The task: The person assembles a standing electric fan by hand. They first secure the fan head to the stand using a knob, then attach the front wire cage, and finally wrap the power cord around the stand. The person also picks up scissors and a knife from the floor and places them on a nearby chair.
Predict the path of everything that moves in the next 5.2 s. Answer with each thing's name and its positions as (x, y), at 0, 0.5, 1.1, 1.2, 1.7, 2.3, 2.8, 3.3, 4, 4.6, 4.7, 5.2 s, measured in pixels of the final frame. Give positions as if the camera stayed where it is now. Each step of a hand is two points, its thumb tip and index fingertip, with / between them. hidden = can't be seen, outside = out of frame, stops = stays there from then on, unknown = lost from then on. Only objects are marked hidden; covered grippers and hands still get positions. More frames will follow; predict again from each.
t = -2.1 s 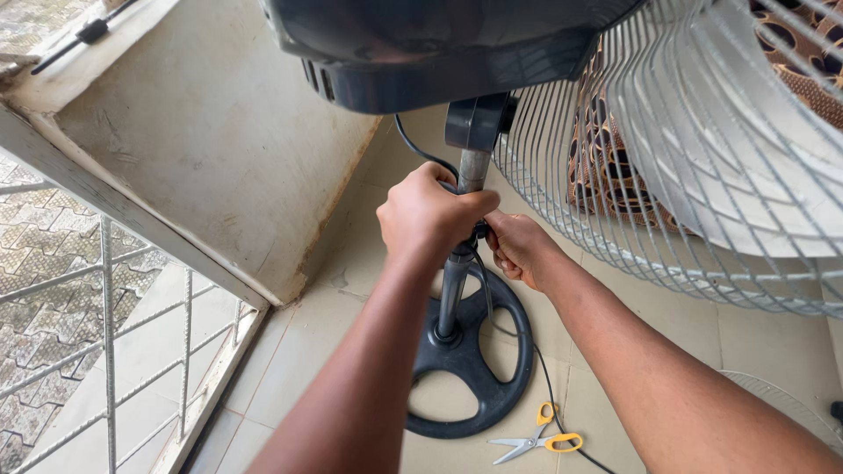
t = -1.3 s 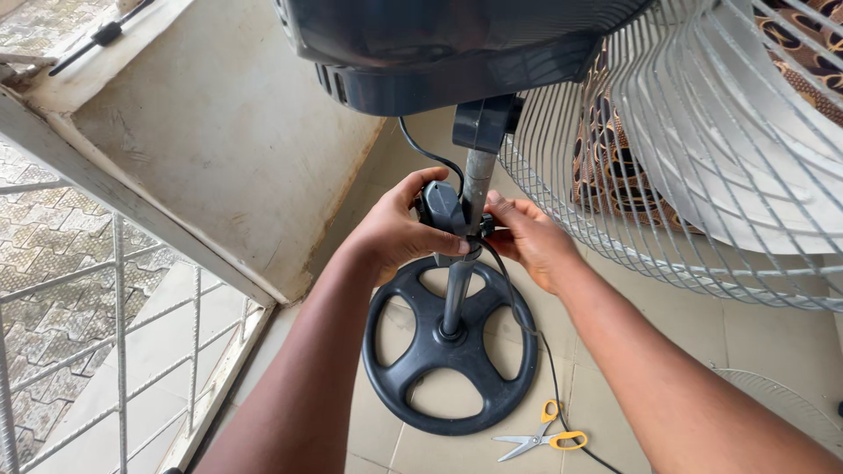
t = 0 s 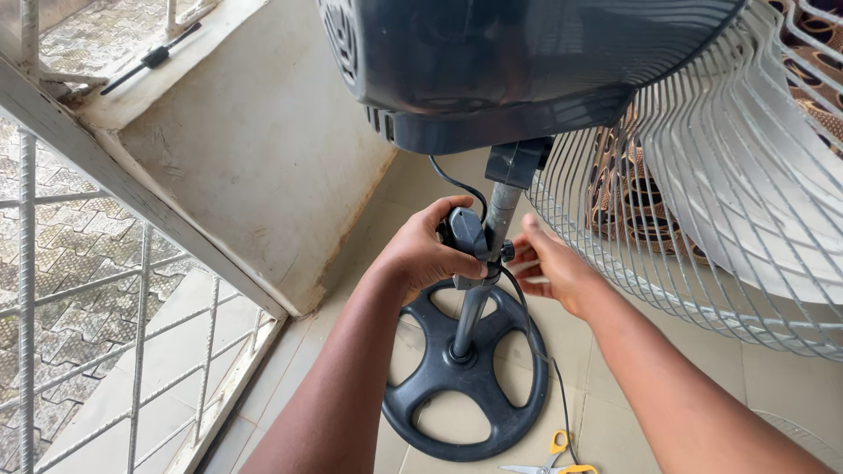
dark gray fan speed control box: (465, 237) (467, 238) (471, 234) (471, 236) (468, 235) (471, 233) (475, 230) (462, 236) (444, 278) (434, 320) (428, 340) (418, 376)
black knob with metal screw: (507, 250) (509, 255) (513, 249) (512, 250) (513, 250) (514, 246) (516, 246) (511, 249) (518, 249) (508, 308) (504, 325) (487, 364)
left hand: (482, 276)/(475, 201) (481, 278)/(472, 201) (483, 278)/(477, 200) (484, 278)/(476, 199) (485, 276)/(478, 200) (484, 273)/(478, 199) (487, 270)/(479, 195) (478, 277)/(470, 208) (428, 328)/(424, 242) (416, 381)/(407, 286) (416, 404)/(403, 306) (408, 446)/(404, 332)
right hand: (532, 218)/(516, 250) (513, 229)/(515, 226) (519, 234)/(520, 240) (523, 227)/(519, 242) (527, 213)/(526, 272) (516, 220)/(528, 262) (529, 248)/(522, 232) (519, 238)/(515, 240) (528, 243)/(517, 237) (528, 314)/(516, 301) (517, 335)/(510, 317) (490, 373)/(486, 346)

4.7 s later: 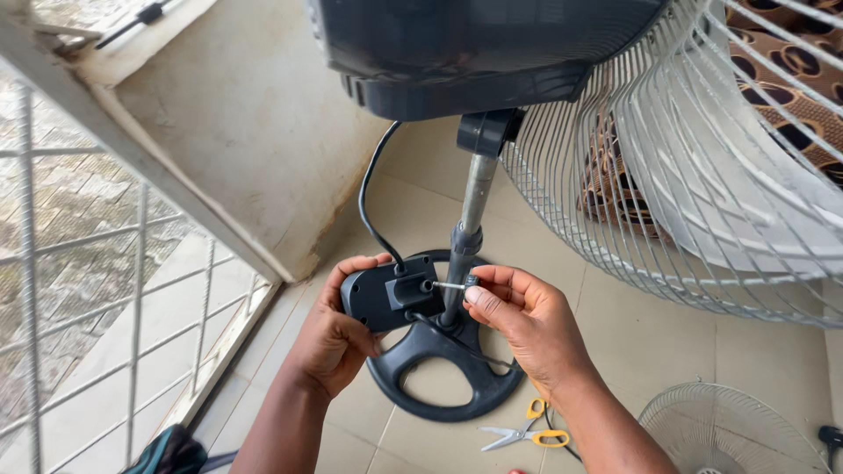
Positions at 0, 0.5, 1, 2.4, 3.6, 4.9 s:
dark gray fan speed control box: (393, 294) (375, 321) (374, 333) (371, 336) (384, 344) (410, 227)
black knob with metal screw: (468, 286) (441, 315) (446, 316) (436, 328) (439, 345) (481, 222)
left hand: (376, 350)/(372, 260) (360, 383)/(367, 280) (361, 396)/(372, 292) (372, 396)/(376, 301) (373, 374)/(376, 302) (426, 253)/(402, 199)
right hand: (478, 294)/(474, 279) (441, 321)/(443, 300) (462, 290)/(453, 353) (435, 338)/(439, 308) (455, 365)/(443, 353) (486, 223)/(481, 209)

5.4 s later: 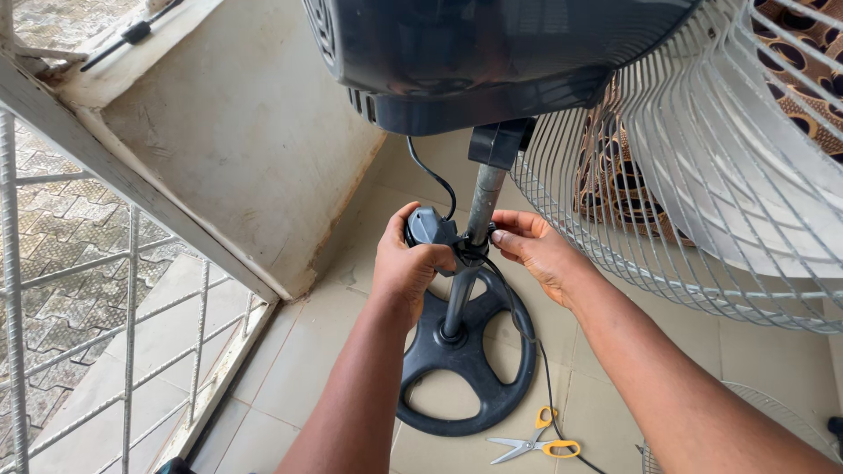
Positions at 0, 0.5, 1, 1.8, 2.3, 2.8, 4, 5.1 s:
dark gray fan speed control box: (431, 232) (440, 225) (451, 224) (453, 222) (450, 226) (449, 224) (454, 219) (456, 220)
left hand: (450, 262)/(422, 204) (461, 252)/(399, 191) (461, 271)/(428, 196) (465, 266)/(436, 190) (463, 268)/(438, 194) (460, 270)/(439, 195) (465, 263)/(439, 188) (466, 265)/(442, 188)
right hand: (495, 235)/(492, 219) (488, 210)/(490, 248) (494, 202)/(495, 220) (501, 201)/(515, 253) (497, 211)/(505, 251) (502, 229)/(495, 227) (500, 206)/(498, 213) (510, 226)/(498, 217)

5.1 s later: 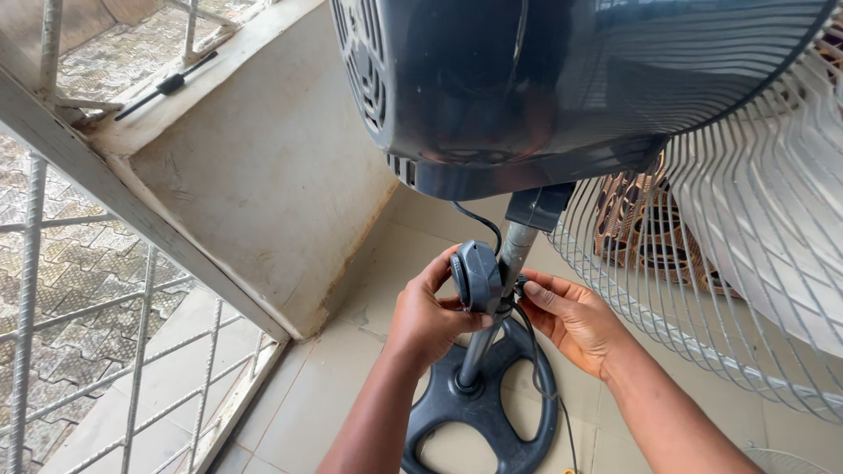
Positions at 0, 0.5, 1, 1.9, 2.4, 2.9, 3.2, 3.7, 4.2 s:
dark gray fan speed control box: (477, 276) (466, 279) (466, 279) (458, 275) (450, 277) (455, 278) (454, 281) (463, 272) (459, 275)
left hand: (485, 325)/(463, 242) (476, 329)/(463, 241) (473, 330)/(461, 243) (469, 324)/(456, 244) (468, 317)/(453, 248) (465, 323)/(450, 249) (463, 322)/(456, 253) (475, 315)/(460, 242) (470, 319)/(459, 252)
right hand: (531, 285)/(518, 273) (516, 255)/(534, 301) (522, 288)/(518, 280) (520, 280)/(510, 269) (520, 270)/(520, 284) (520, 273)/(516, 281) (519, 280)/(509, 269) (519, 280)/(515, 272) (518, 289)/(510, 268)

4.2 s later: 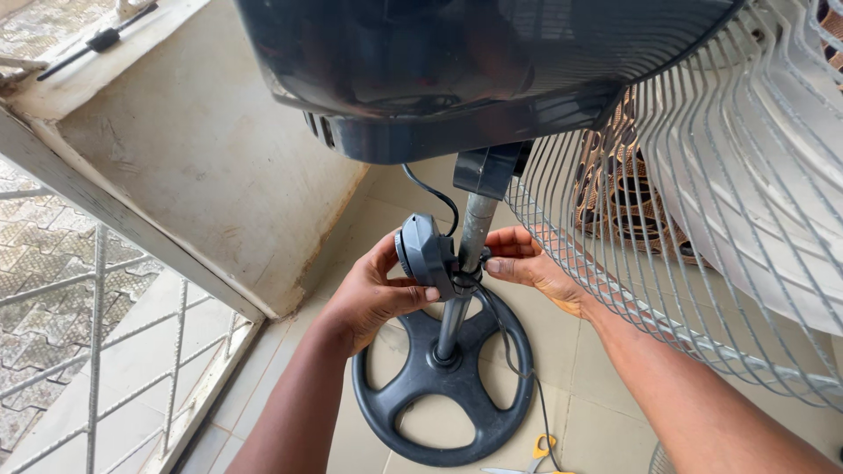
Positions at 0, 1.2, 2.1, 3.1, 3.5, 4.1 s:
black knob with metal screw: (485, 258) (477, 268) (467, 261) stops
left hand: (435, 300)/(425, 230) (430, 299)/(419, 219) (420, 292)/(413, 218) (421, 294)/(413, 218) (420, 294)/(409, 220) (418, 301)/(409, 227)
right hand: (488, 266)/(482, 244) (479, 255)/(472, 265) (476, 248)/(467, 249) (462, 259)/(454, 257) (466, 249)/(466, 264) (465, 244)/(475, 288)

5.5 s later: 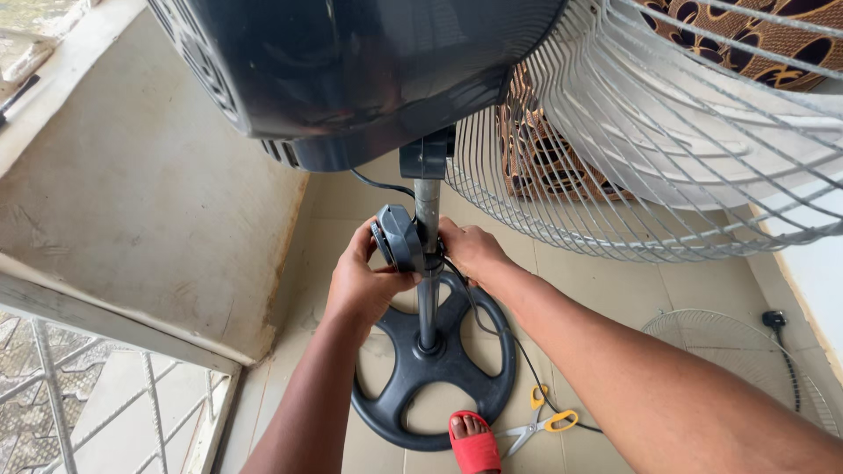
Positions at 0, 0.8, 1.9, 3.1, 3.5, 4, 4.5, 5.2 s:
black knob with metal screw: (441, 245) (438, 242) (436, 237) (442, 224) (446, 226) (442, 232) (448, 238) (449, 245)
right hand: (438, 219)/(452, 260) (437, 211)/(445, 239) (422, 209)/(445, 242) (438, 204)/(434, 235) (438, 208)/(429, 214) (441, 213)/(430, 220) (446, 224)/(437, 222) (444, 220)/(451, 252)

